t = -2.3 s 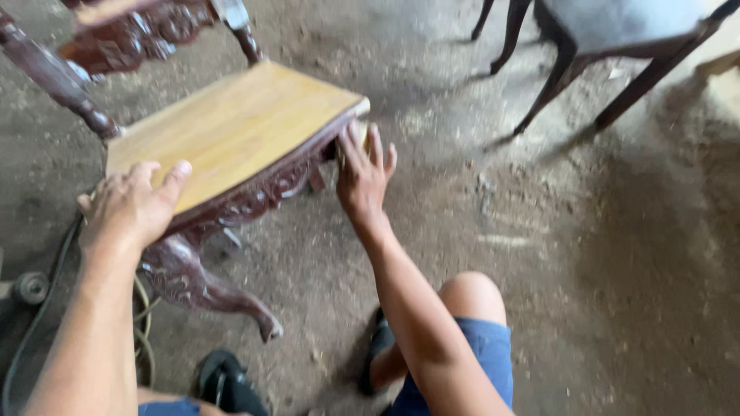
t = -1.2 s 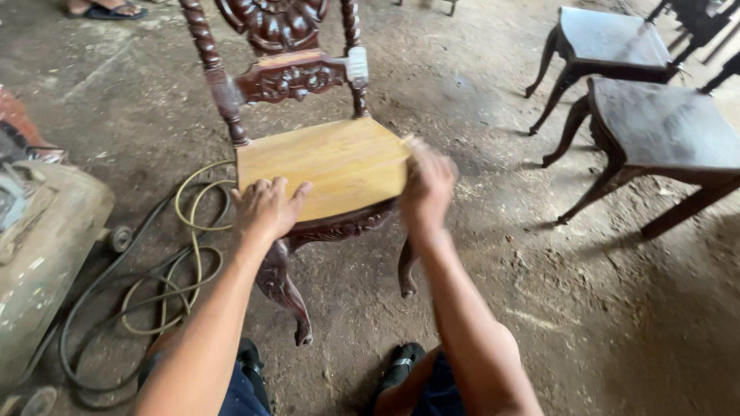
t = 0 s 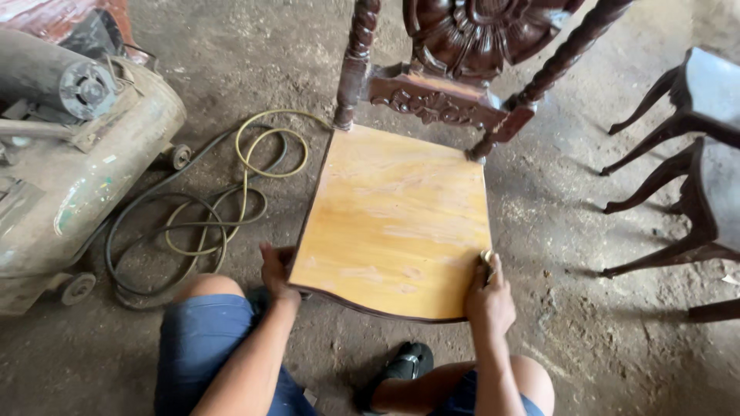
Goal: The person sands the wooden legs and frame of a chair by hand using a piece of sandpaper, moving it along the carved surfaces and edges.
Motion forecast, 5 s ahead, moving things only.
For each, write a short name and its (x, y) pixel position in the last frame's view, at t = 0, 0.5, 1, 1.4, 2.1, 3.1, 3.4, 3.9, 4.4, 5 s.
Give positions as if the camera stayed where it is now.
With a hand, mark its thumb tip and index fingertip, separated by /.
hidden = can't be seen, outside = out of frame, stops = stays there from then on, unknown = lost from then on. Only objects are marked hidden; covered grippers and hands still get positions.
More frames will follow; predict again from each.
folded gray sandpaper: (486, 266) (488, 291) (375, 319) (373, 325) (350, 320) (356, 335) (362, 347) (361, 334) (364, 327) (395, 318)
left hand: (264, 248)/(295, 256) (272, 264)/(276, 256) (371, 330)/(371, 323) (364, 335)/(360, 335) (310, 310)/(314, 309) (346, 326)/(347, 327) (357, 341)/(359, 332) (350, 329)/(350, 319) (360, 345)/(358, 332) (310, 254)/(308, 251)
right hand: (479, 267)/(494, 255) (480, 289)/(478, 280) (391, 315)/(386, 316) (399, 312)/(393, 321) (381, 329)/(384, 322) (367, 325)/(383, 311) (358, 341)/(363, 324) (375, 319)/(375, 322) (362, 330)/(362, 332) (386, 313)/(385, 309)

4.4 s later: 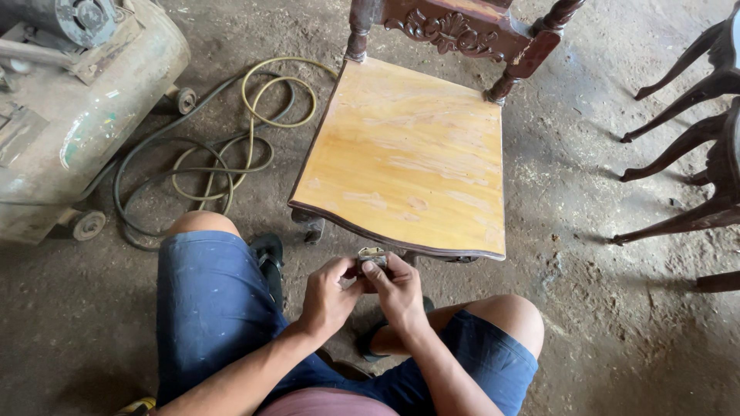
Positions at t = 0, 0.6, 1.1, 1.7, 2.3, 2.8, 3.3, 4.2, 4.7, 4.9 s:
carved wooden chair with yellow seat: (408, 144) (408, 144) (408, 144) (408, 144) (408, 144) (408, 144) (408, 144) (404, 139) (397, 135) (390, 131)
folded gray sandpaper: (370, 261) (402, 254) (323, 226) (315, 224) (302, 211) (468, 245) (472, 246) (494, 180) (478, 193) (474, 202)
left hand: (365, 278)/(363, 265) (321, 180)/(319, 178) (295, 155)/(291, 151) (275, 149)/(276, 146) (285, 152)/(282, 146) (276, 155)/(276, 149) (282, 159)/(282, 153) (290, 150)/(298, 152) (273, 110)/(267, 115) (306, 117)/(298, 112)
right hand: (368, 264)/(368, 266) (394, 249)/(394, 245) (327, 230)/(328, 227) (311, 223)/(310, 219) (312, 223)/(313, 223) (454, 249)/(455, 245) (466, 254)/(467, 248) (489, 176)/(499, 182) (468, 186)/(483, 197) (463, 199)/(476, 206)

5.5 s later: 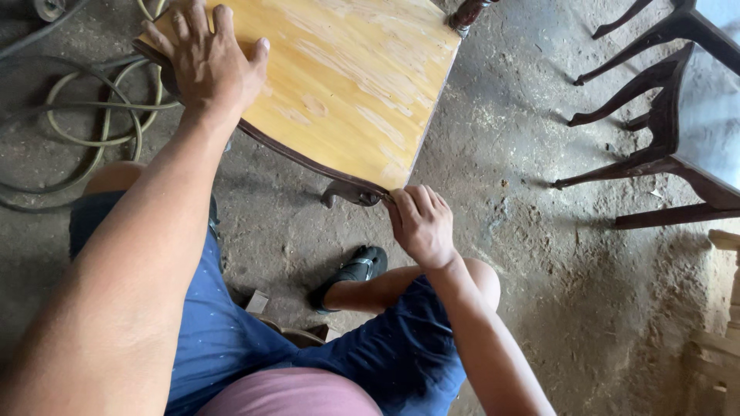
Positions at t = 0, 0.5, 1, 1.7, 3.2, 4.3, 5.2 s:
folded gray sandpaper: (392, 198) (412, 203) (389, 200) (363, 187) (367, 187) (374, 204) (396, 201)
left hand: (262, 41)/(217, 5) (260, 44)/(214, 9) (261, 45)/(214, 10) (266, 40)/outside (367, 190)/(365, 186) (376, 201)/(375, 200) (398, 197)/(395, 201)
right hand: (391, 202)/(398, 196) (398, 200)/(407, 192) (387, 199)/(392, 195) (370, 189)/(376, 184) (433, 181)/(435, 172) (423, 167)/(422, 165) (432, 163)/(428, 162)

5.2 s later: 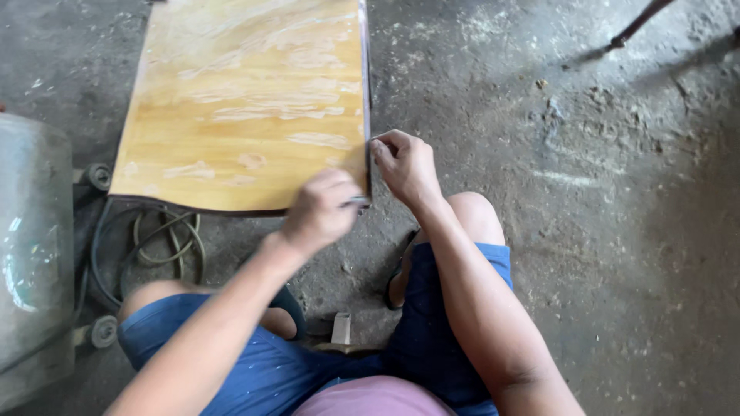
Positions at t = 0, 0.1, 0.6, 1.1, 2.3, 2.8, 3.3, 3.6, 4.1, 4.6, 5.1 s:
folded gray sandpaper: (356, 202) (378, 199) (278, 219) (336, 222) (376, 206) (299, 205) (384, 173) (395, 166) (381, 171) (380, 174) (377, 157)
left hand: (356, 197)/(355, 204) (362, 198)/(363, 205) (273, 218)/(277, 205) (324, 214)/(331, 201) (368, 207)/(375, 188) (303, 193)/(286, 188) (349, 177)/(342, 159) (266, 115)/(228, 85) (270, 112)/(231, 88) stops
right hand: (374, 144)/(376, 143) (374, 142)/(376, 141) (373, 144)/(376, 141) (375, 151)/(377, 146) (379, 149)/(380, 144) (393, 152)/(391, 143) (383, 179)/(383, 164) (387, 160)/(387, 170) (371, 165)/(379, 172) (371, 166)/(372, 176) (372, 156)/(377, 164)

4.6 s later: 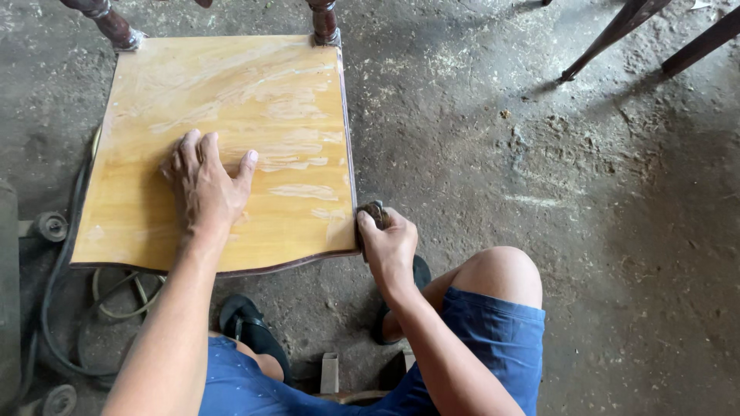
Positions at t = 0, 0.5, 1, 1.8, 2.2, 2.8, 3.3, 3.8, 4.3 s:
folded gray sandpaper: (371, 218) (367, 201) (369, 231) (364, 212) (370, 223) (363, 149) (362, 134) (365, 138) (360, 84)
right hand: (362, 211)/(363, 221) (362, 201)/(366, 208) (361, 213)/(356, 214) (354, 200)/(357, 210) (358, 211)/(358, 216) (351, 147)/(353, 156) (354, 129)/(353, 132) (354, 124)/(355, 130) (351, 70)/(352, 74)

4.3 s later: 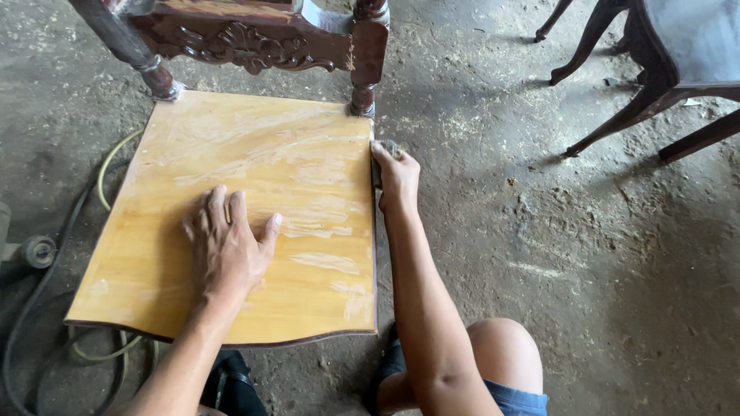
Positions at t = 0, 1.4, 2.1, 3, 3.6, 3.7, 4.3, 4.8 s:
folded gray sandpaper: (382, 156) (392, 230) (387, 206) (386, 207) (391, 189) (391, 203) (385, 192) (386, 218)
right hand: (375, 143)/(375, 146) (390, 218)/(386, 224) (379, 197)/(382, 207) (378, 196)/(378, 206) (382, 188)/(388, 194) (383, 194)/(388, 200) (378, 180)/(377, 185) (382, 199)/(380, 202)

